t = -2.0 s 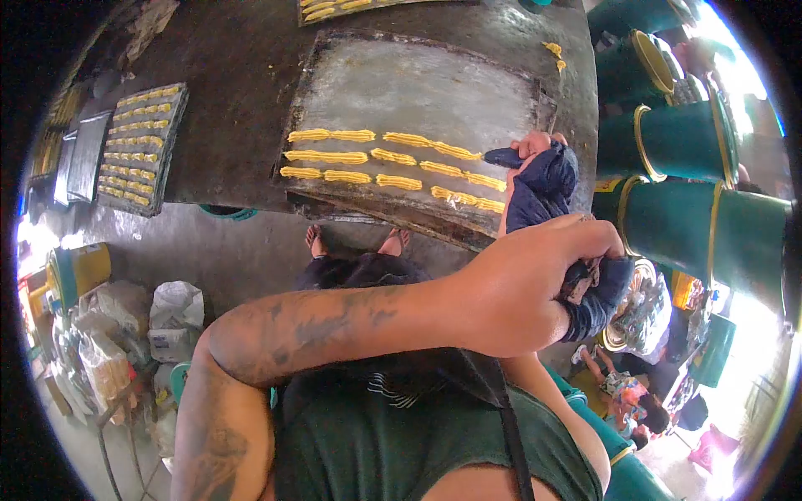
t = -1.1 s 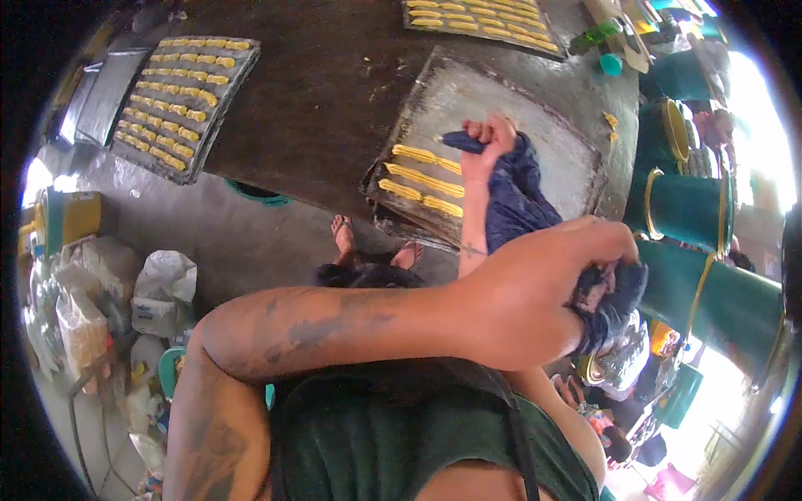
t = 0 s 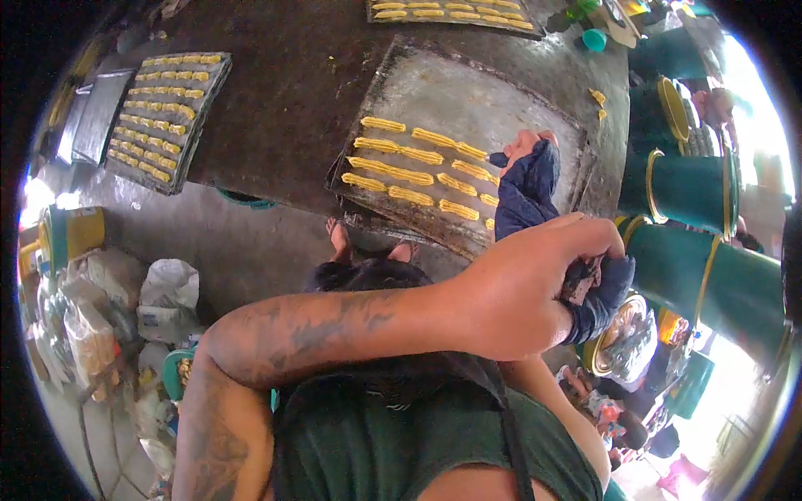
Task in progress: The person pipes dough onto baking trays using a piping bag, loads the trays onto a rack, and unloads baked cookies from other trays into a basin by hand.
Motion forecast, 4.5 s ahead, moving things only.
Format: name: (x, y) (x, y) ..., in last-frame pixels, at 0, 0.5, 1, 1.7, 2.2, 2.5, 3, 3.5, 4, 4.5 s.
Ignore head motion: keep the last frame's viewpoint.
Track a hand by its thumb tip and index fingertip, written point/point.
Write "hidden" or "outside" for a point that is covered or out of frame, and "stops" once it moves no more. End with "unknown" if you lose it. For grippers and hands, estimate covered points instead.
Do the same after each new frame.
dark blue cloth piping bag: (529, 194) (589, 14) (353, 12) (673, 291) (624, 242) (613, 225) (637, 248) (605, 215) (482, 128) (541, 154)
right hand: (518, 140)/(540, 133) (493, 124)/(639, 135) (400, 83)/(456, 28) (652, 218)/(652, 223) (607, 179)/(594, 190) (596, 169)/(586, 178) (620, 186)/(621, 199) (590, 131)/(580, 132) (463, 75)/(466, 87) (517, 97)/(525, 111)

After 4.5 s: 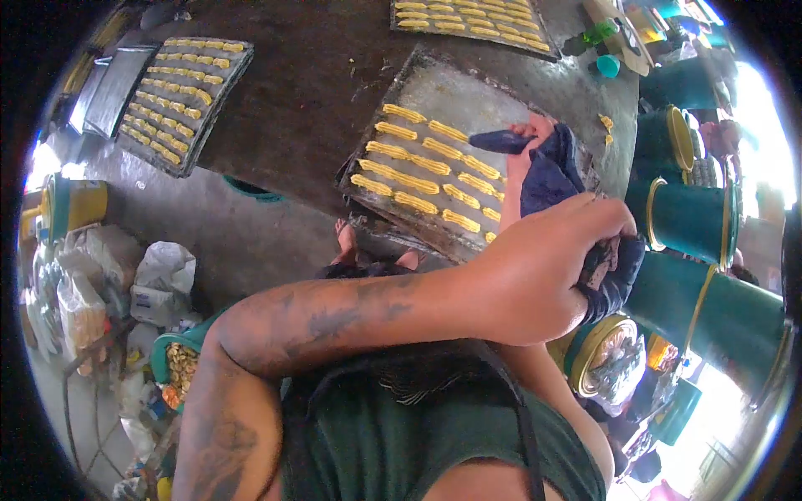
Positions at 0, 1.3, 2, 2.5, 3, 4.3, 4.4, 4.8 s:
dark blue cloth piping bag: (551, 175) (634, 264) (484, 119) (521, 150) (574, 185) (578, 179) (519, 141) (468, 112)
left hand: (578, 289)/(621, 239) (643, 353)/(677, 330) (524, 196)/(558, 131) (559, 230)/(600, 178) (607, 277)/(643, 237) (622, 273)/(668, 207) (571, 226)/(613, 149) (496, 180)/(531, 94)
right hand: (533, 118)/(540, 132) (633, 200)/(636, 214) (456, 65)/(459, 81) (515, 94)/(521, 105) (567, 117)/(563, 124) (564, 107)/(553, 123) (504, 73)/(505, 93) (458, 71)/(460, 62)

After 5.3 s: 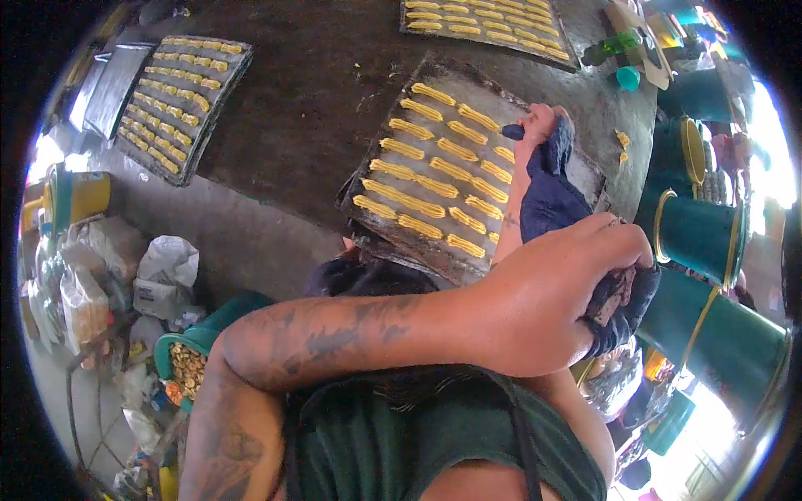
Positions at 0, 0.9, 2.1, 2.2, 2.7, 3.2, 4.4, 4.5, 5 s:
dark blue cloth piping bag: (551, 194) (716, 188) (688, 328) (679, 330) (641, 237) (648, 248) (512, 120) (522, 126) (584, 171)
right hand: (536, 114)/(542, 105) (584, 177)/(632, 158) (653, 232)/(674, 249) (650, 237)/(664, 246) (592, 157)/(594, 171) (626, 185)/(624, 188) (508, 68)/(512, 80) (515, 69)/(520, 80) (561, 105)/(565, 114)

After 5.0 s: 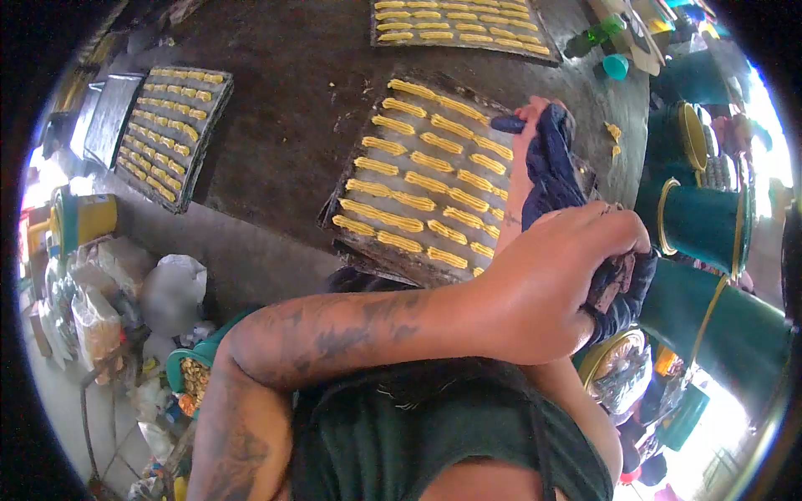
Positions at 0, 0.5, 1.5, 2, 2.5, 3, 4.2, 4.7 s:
dark blue cloth piping bag: (553, 173) (601, 207) (610, 207) (453, 111) (520, 140) (728, 81) hidden hidden
left hand: (588, 302)/(635, 250) (635, 318)/(668, 282) (640, 351)/(699, 297) (459, 229)/(487, 123) (580, 270)/(612, 203) unknown
right hand: (534, 102)/(540, 112) (581, 130)/(581, 134) (582, 111)/(575, 129) (450, 54)/(469, 60) (488, 76)/(522, 66) (581, 98)/(690, 84) unknown

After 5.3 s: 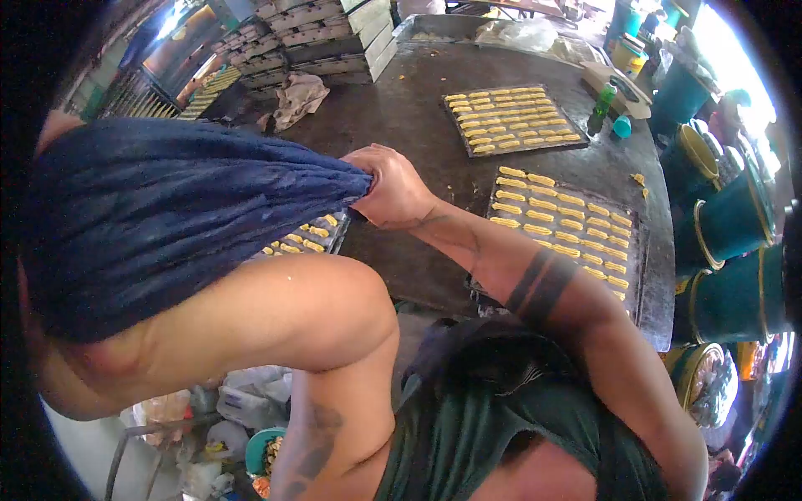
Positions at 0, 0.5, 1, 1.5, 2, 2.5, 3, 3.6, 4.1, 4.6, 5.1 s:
dark blue cloth piping bag: (188, 207) (377, 113) (445, 98) (688, 164) (685, 196) (635, 196) (647, 203) (657, 212) (675, 231) (573, 239) (405, 267)
right hand: (340, 202)/(343, 181) (422, 106)/(409, 106) (451, 121)/(446, 103) (593, 165)/(612, 154) (662, 176)/(658, 177) (596, 162)/(598, 171) (610, 170)/(614, 177) (621, 178)/(627, 185) (652, 195)/(652, 200) (608, 171)/(612, 169) (447, 237)/(436, 230)

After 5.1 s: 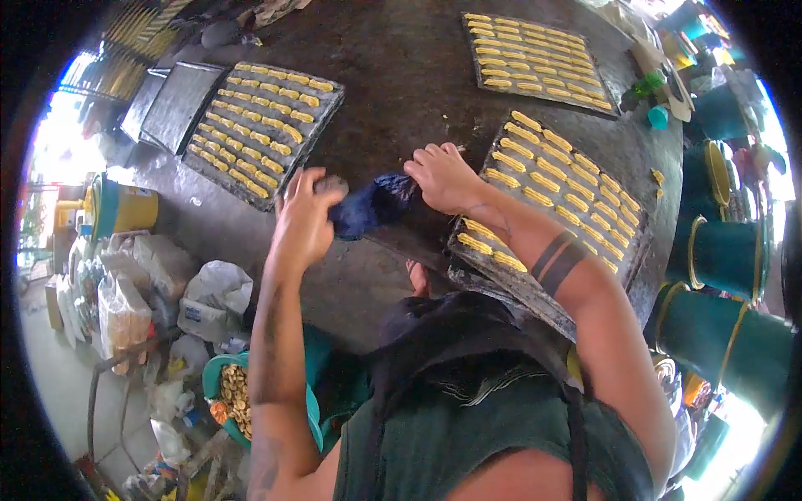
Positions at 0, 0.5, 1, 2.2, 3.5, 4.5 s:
dark blue cloth piping bag: (372, 207) (393, 171) (393, 171) (393, 171) hidden hidden
metal baking tray with piped dough: (551, 200) (551, 200) (580, 238) (292, 287) (110, 213) (103, 129)
metal baking tray with piped dough: (535, 60) (535, 60) (535, 60) (536, 84) hidden (149, 17)
left hand: (321, 220)/(338, 193) (430, 230)/(433, 224) (483, 277)/(491, 239) (318, 431)/(293, 405) (122, 301)/(116, 285) (92, 159)/(96, 152)
right hand: (428, 182)/(417, 171) (629, 282)/(633, 276) (651, 294)/(634, 293) (608, 129)/(600, 122) (141, 41)/(145, 21) (138, 33)/(146, 24)

